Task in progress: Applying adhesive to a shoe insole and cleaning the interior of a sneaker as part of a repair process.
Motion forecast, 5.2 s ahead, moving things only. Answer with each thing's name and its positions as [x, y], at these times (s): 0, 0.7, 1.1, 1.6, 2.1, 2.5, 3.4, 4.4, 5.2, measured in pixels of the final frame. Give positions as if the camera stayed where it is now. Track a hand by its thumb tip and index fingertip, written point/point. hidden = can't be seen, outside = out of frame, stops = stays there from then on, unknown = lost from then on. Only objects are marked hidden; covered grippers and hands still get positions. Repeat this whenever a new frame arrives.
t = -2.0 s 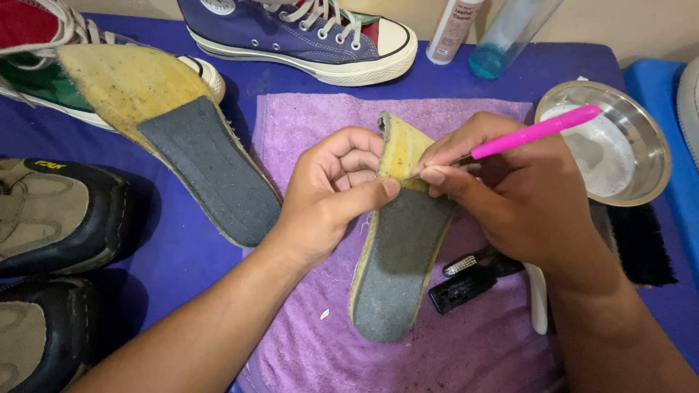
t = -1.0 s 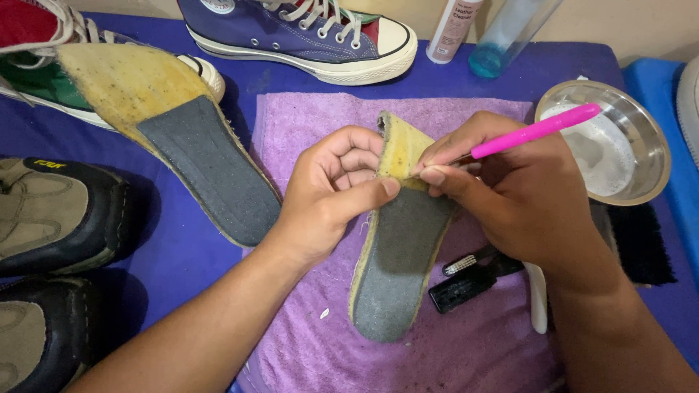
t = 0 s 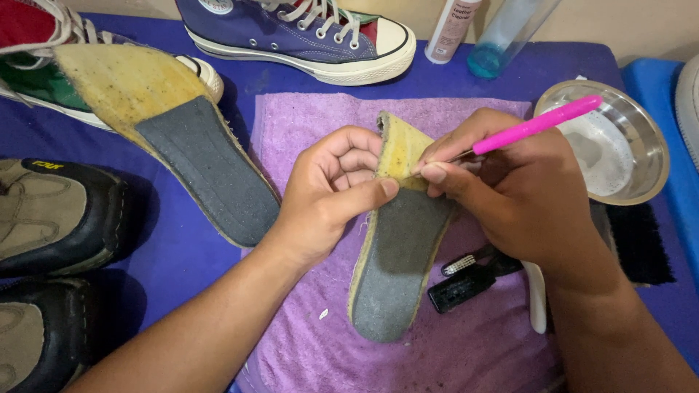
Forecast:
yellow and grey Converse insole: [401, 226] [394, 215] [396, 209] [396, 202] [396, 199] [397, 199] [391, 202] [390, 214] [389, 215]
pink-handled awl: [517, 133] [500, 145] [526, 141] [540, 149] [545, 157] [554, 152] [536, 162] [558, 138] [559, 138]
left hand: [396, 186]/[385, 159] [387, 181]/[375, 146] [370, 193]/[371, 146] [383, 171]/[382, 136] [381, 161]/[374, 154] [392, 168]/[385, 150] [384, 158]/[384, 144] [398, 170]/[399, 167] [399, 170]/[399, 166]
right hand: [424, 170]/[426, 165] [462, 123]/[459, 138] [449, 134]/[469, 118] [449, 132]/[488, 120] [449, 144]/[489, 129] [463, 131]/[495, 121] [451, 139]/[484, 130] [449, 141]/[496, 121] [450, 143]/[495, 122]

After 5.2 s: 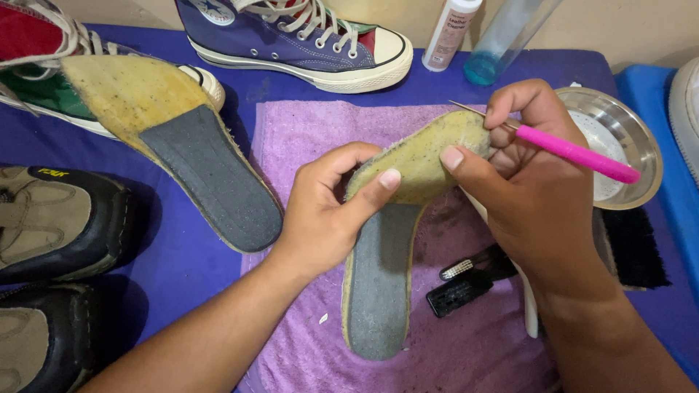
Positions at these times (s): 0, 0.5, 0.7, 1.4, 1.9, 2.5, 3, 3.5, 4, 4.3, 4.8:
pink-handled awl: [550, 143] [521, 164] [520, 166] [496, 184] [473, 202] [481, 186] [487, 176] [505, 160] [488, 170] [483, 172] [452, 205]
left hand: [396, 174]/[396, 171] [390, 173]/[390, 159] [386, 167]/[395, 159] [376, 157]/[386, 172] [375, 159]/[385, 176] [379, 164]/[386, 181] [396, 178]/[399, 182] [363, 150]/[377, 140] [356, 145]/[373, 127] [377, 160]/[378, 140] [368, 157]/[368, 126]
right hand: [446, 148]/[488, 128] [420, 169]/[474, 132] [414, 175]/[466, 136] [410, 167]/[486, 135] [405, 167]/[448, 151] [414, 163]/[461, 137] [423, 150]/[462, 132] [458, 133]/[472, 116] [442, 145]/[440, 135] [439, 146]/[439, 136] [413, 190]/[416, 159]

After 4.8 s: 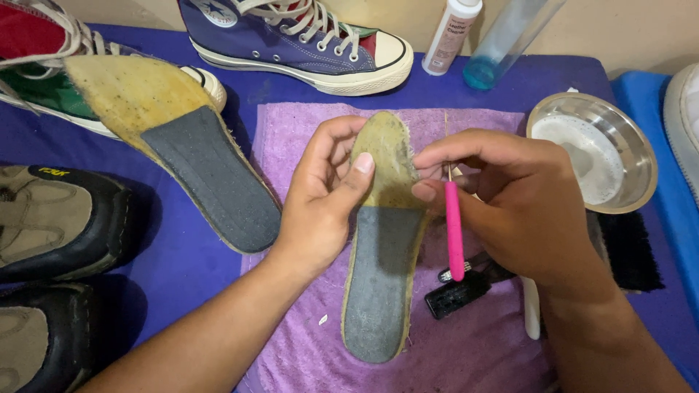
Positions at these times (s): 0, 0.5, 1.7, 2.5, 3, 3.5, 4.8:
yellow and grey Converse insole: [387, 229] [382, 229] [377, 224] [375, 222] [374, 223] [375, 224] [361, 229]
pink-handled awl: [452, 207] [539, 157] [488, 201] [483, 178] [490, 190] [494, 196] [464, 219]
left hand: [369, 160]/[369, 129] [370, 154]/[373, 125] [393, 170]/[355, 111] [386, 165]/[347, 112] [378, 159]/[345, 111] [379, 162]/[353, 109] [366, 167]/[351, 106]
right hand: [413, 192]/[417, 162] [472, 134]/[434, 129] [417, 162]/[422, 160] [456, 161]/[445, 135] [422, 173]/[417, 187] [415, 174]/[413, 186] [388, 220]/[396, 227]

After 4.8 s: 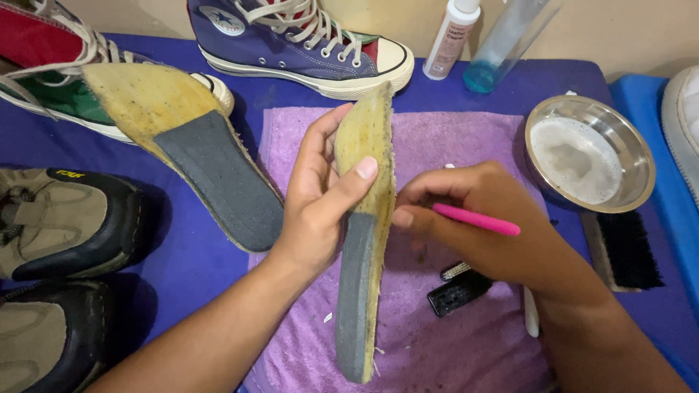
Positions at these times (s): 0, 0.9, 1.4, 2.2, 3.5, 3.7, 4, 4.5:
yellow and grey Converse insole: [365, 227] [408, 207] [444, 135] [392, 158] [384, 196] stops
pink-handled awl: [464, 216] [518, 181] hidden hidden [546, 163] [519, 180] stops
black toothbrush with white bristles: [457, 270] [457, 270] [457, 270] [457, 270] [457, 270] [457, 270] [494, 274] [521, 252]
white long-handled brush: [530, 303] [530, 303] [530, 303] [530, 303] [530, 303] [530, 303] [530, 303] [582, 290]
left hand: [369, 167]/[354, 109] [369, 156]/[371, 156] [444, 244]/[402, 128] [384, 159]/[400, 143] [366, 147]/[384, 169] [363, 143]/[384, 169] [363, 148]/[383, 174] [358, 145]/[387, 150]
right hand: [391, 218]/[399, 225] [432, 171]/[427, 195] [473, 136]/[467, 118] [537, 104]/[512, 93] [502, 164]/[532, 180] [498, 192]/[541, 190] [490, 260]/[487, 242] [478, 237]/[477, 234]

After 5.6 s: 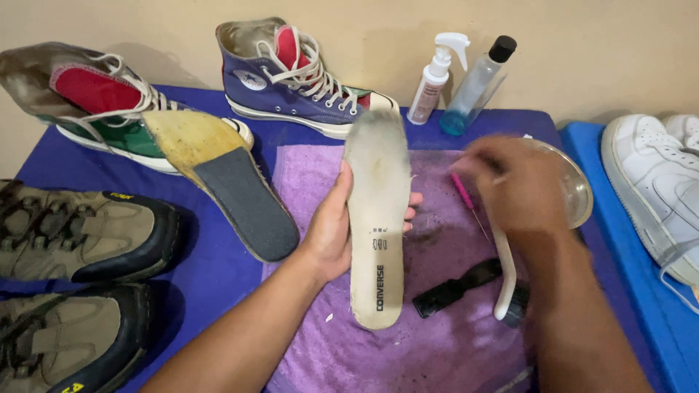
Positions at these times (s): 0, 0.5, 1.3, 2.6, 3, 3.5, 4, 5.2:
yellow and grey Converse insole: [378, 218] [376, 225] [376, 222] [383, 236] [387, 238] [385, 229] [370, 187] [193, 165]
black toothbrush with white bristles: [491, 164] [482, 156] [436, 200] [427, 192] [493, 159] [509, 151] [436, 184] [436, 195]
left hand: [342, 165]/[410, 182] [347, 164]/[407, 182] [343, 166]/[408, 183] [355, 172]/[413, 192] [363, 171]/[417, 200] [363, 172]/[406, 182] [365, 168]/[353, 164] [201, 145]/[77, 54]
right hand: [460, 162]/[461, 162] [476, 162]/[484, 157] [425, 203]/[425, 205] [417, 199]/[437, 191] [486, 154]/[495, 166] [491, 155]/[495, 172] [403, 225]/[434, 209] [394, 201]/[411, 214]

